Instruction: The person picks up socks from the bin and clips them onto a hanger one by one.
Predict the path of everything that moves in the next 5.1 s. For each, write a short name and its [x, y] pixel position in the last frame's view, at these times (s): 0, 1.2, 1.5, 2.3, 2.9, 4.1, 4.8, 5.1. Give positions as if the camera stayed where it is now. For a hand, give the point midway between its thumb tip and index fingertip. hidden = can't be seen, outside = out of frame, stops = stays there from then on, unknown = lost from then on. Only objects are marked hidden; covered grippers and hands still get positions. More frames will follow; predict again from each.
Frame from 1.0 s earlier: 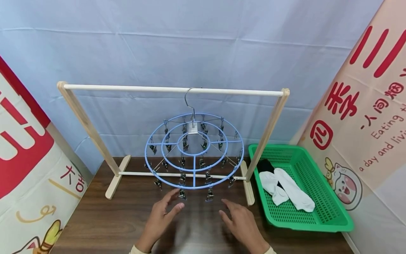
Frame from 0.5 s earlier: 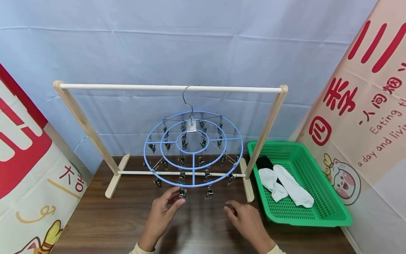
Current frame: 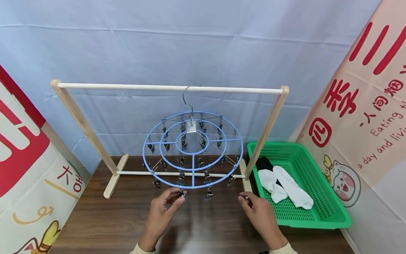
right hand: [243, 196] [270, 159] [271, 156] [276, 152] [271, 160] [269, 161] [280, 159] [281, 158]

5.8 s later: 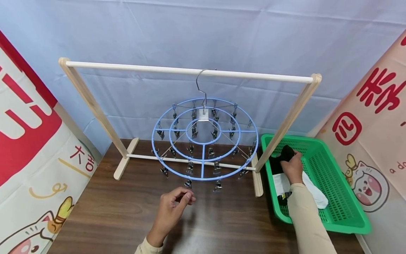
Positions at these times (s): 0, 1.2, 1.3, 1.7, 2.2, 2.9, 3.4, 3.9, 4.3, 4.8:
black sock: [284, 155] [278, 159] [278, 159] [277, 158] [279, 156] [287, 149] [289, 153] [291, 158] [287, 167] [268, 179]
left hand: [197, 194] [207, 200] [209, 200] [210, 200] [210, 199] [217, 188] [221, 184] [226, 184] [227, 187] [228, 187]
right hand: [293, 156] [291, 149] [289, 149] [286, 152] [290, 154] [293, 148] [301, 150] [311, 157] [305, 163] [275, 165]

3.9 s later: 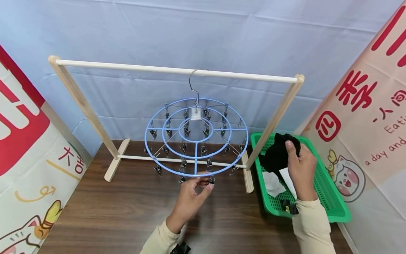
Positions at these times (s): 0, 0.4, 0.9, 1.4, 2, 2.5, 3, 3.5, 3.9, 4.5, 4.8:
black sock: [278, 153] [275, 161] [258, 171] [249, 182] [240, 192] [239, 197] [239, 203] [236, 202] [230, 202] [226, 201] [226, 199]
right hand: [296, 152] [290, 158] [264, 161] [251, 174] [238, 188] [234, 194] [232, 198] [231, 198] [226, 197] [223, 194] [223, 194]

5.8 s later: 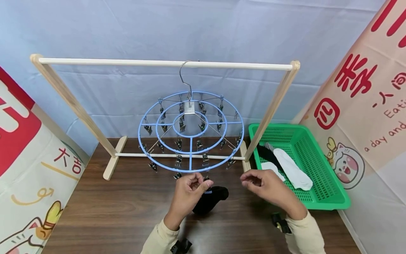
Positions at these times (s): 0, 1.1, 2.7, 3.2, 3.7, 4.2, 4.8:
left hand: [212, 185] [221, 185] [223, 172] [227, 170] [229, 167] [231, 168] [233, 167]
right hand: [246, 182] [271, 156] [275, 163] [273, 154] [271, 149] stops

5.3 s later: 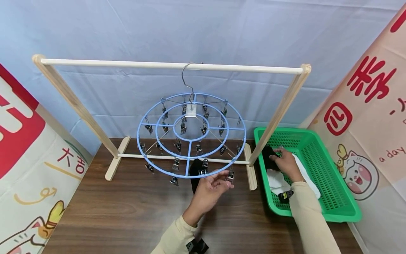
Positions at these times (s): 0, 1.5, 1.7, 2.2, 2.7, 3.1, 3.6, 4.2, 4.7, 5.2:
black sock: [269, 157] [275, 164] [275, 164] [277, 168] [275, 174] [266, 187] [251, 197] [245, 199] [240, 200] [236, 200]
right hand: [276, 153] [278, 160] [280, 158] [285, 156] [286, 160] [275, 173] [258, 184] [251, 186] [244, 187] [242, 189]

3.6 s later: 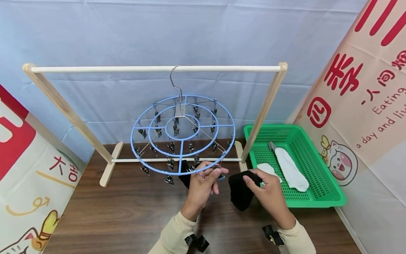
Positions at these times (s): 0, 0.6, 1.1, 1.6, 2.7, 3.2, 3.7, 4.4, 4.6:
black sock: [242, 188] [236, 191] [232, 192] [229, 193] [228, 194] [227, 195] [227, 195] [226, 190] [226, 190]
right hand: [248, 176] [242, 179] [235, 180] [233, 183] [232, 181] [232, 182] [232, 183] [252, 178] [260, 177]

